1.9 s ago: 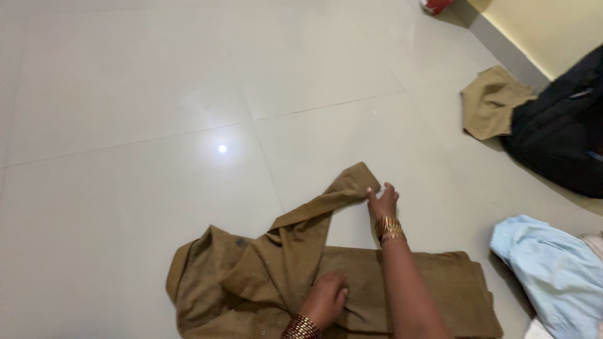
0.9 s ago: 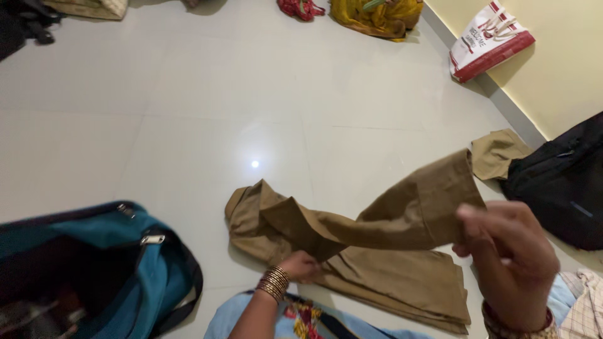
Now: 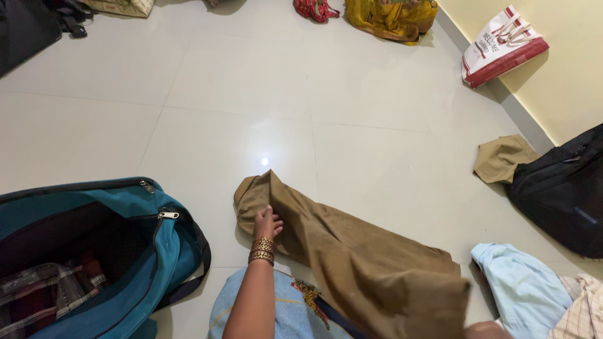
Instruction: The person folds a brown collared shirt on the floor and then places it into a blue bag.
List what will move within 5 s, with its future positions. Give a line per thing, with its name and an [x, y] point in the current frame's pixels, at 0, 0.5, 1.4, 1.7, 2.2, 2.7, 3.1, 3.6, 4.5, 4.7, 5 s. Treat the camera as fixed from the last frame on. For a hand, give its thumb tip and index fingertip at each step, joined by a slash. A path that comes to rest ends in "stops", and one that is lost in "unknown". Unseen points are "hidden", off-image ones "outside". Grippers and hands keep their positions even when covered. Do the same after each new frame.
brown collared shirt: [351, 250] [348, 246] [348, 240] [350, 241] [334, 240] [338, 244] [344, 237] [339, 237] [333, 238] stops
left hand: [270, 203]/[269, 207] [273, 211]/[263, 205] [287, 187]/[280, 181] [285, 185]/[278, 183] [283, 185]/[278, 184] [275, 179]/[273, 176] [281, 184]/[267, 193] [277, 180]/[269, 185] [329, 225]/[329, 208] stops
right hand: [518, 297]/[515, 289] [522, 281]/[524, 276] [463, 249]/[471, 252] [481, 261]/[486, 266] [457, 261]/[461, 260] [444, 266]/[445, 264] [315, 261]/[323, 250] [319, 266]/[323, 262] [344, 228]/[357, 215] [383, 239]/[398, 230] [415, 254]/[430, 246]

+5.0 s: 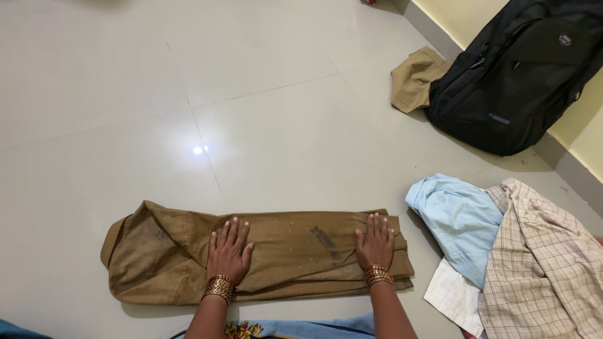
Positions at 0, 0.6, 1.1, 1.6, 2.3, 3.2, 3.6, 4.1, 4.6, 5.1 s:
brown collared shirt: [262, 256] [277, 260] [267, 248] [270, 249] [263, 253] [227, 227] [231, 222] stops
left hand: [250, 243]/[246, 221] [253, 250]/[243, 224] [207, 222]/[193, 198] [205, 225]/[185, 202] [239, 261]/[225, 212] [215, 219]/[198, 206] [217, 222]/[198, 208] [225, 223]/[201, 210] [235, 224]/[209, 203] [244, 229]/[212, 208]
right hand: [358, 231]/[372, 214] [359, 231]/[373, 214] [357, 226]/[369, 206] [359, 228]/[370, 206] [248, 238]/[255, 216] [220, 214]/[226, 194] [300, 192]/[308, 174] [330, 191]/[341, 174] [230, 220]/[233, 201] [317, 186]/[327, 171]

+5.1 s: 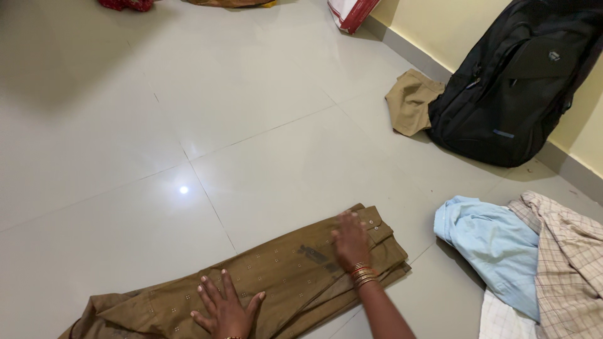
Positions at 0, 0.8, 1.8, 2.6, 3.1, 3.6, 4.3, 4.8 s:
brown collared shirt: [250, 287] [255, 298] [256, 299] [250, 304] [259, 302] [275, 313] [268, 315] [262, 315]
left hand: [262, 291]/[222, 271] [269, 295]/[240, 266] [274, 295]/[239, 265] [273, 295]/[239, 266] [273, 292]/[241, 264] [269, 316]/[241, 279] [245, 327]/[242, 322] [249, 334]/[243, 333]
right hand: [336, 230]/[342, 212] [274, 271]/[277, 247] [355, 250]/[364, 230] [338, 276]/[354, 253] [361, 270]/[380, 252] [367, 295]/[390, 276] [430, 294]/[434, 290] [390, 290]/[411, 282]

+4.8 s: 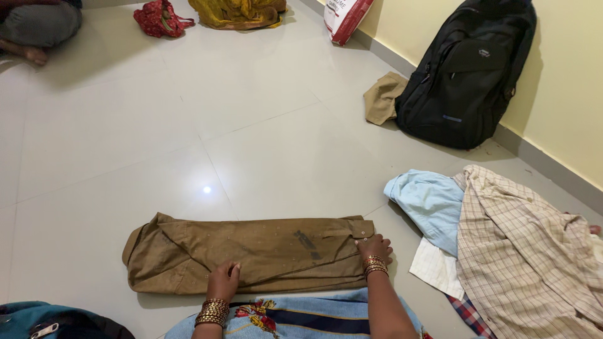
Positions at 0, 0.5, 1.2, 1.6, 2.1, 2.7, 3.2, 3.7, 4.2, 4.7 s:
brown collared shirt: [250, 254] [252, 256] [258, 256] [243, 257] [233, 253] [230, 256] [229, 251] [219, 253] [223, 256] [233, 259]
left hand: [239, 264]/[235, 265] [242, 269]/[238, 269] [277, 247]/[280, 247] [305, 232]/[315, 225] [268, 245]/[285, 245] [300, 276]/[289, 262] [289, 255]/[285, 247] [320, 263]/[324, 245] [322, 276]/[327, 260] [327, 278]/[330, 264]
right hand: [355, 242]/[375, 238] [354, 241]/[367, 241] [364, 242]/[365, 240] [340, 240]/[345, 232] [287, 258]/[290, 243] [314, 237]/[323, 220] [293, 239]/[298, 219] [337, 213]/[337, 210] [325, 202]/[326, 202] [329, 215]/[328, 210]

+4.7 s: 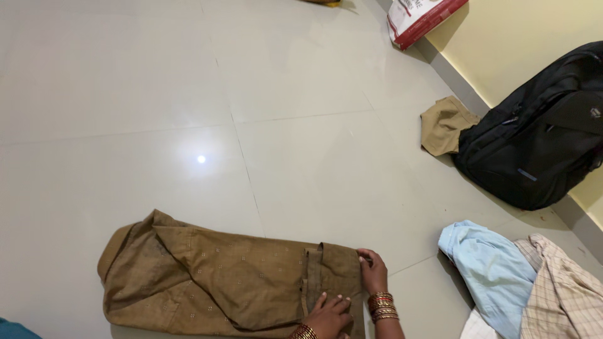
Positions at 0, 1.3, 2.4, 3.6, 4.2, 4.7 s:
brown collared shirt: [234, 281] [227, 279] [213, 282] [229, 271] [246, 273] [251, 277]
left hand: [344, 338]/[349, 319] [318, 316]/[320, 264] [326, 328]/[316, 261] [324, 338]/[324, 268] outside/[328, 287] [344, 330]/[325, 281]
right hand: [361, 257]/[360, 250] [328, 272]/[339, 251] [344, 310]/[357, 286] [353, 253]/[363, 241] [354, 301]/[367, 296] [355, 301]/[355, 294]

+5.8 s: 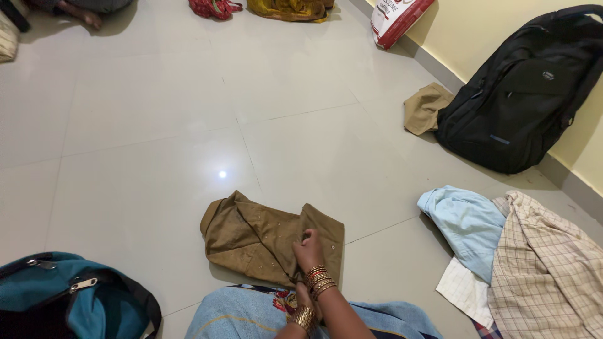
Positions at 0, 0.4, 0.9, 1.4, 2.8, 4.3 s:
left hand: [295, 271]/[314, 264] [308, 283]/[323, 288] [304, 267]/[301, 263] [308, 265]/[303, 228] [312, 259]/[294, 217] [314, 255]/[293, 214]
right hand: [295, 243]/[307, 232] [294, 248]/[299, 233] [302, 264]/[306, 242] [315, 259]/[317, 240] [299, 222]/[303, 210] [334, 227]/[347, 215]

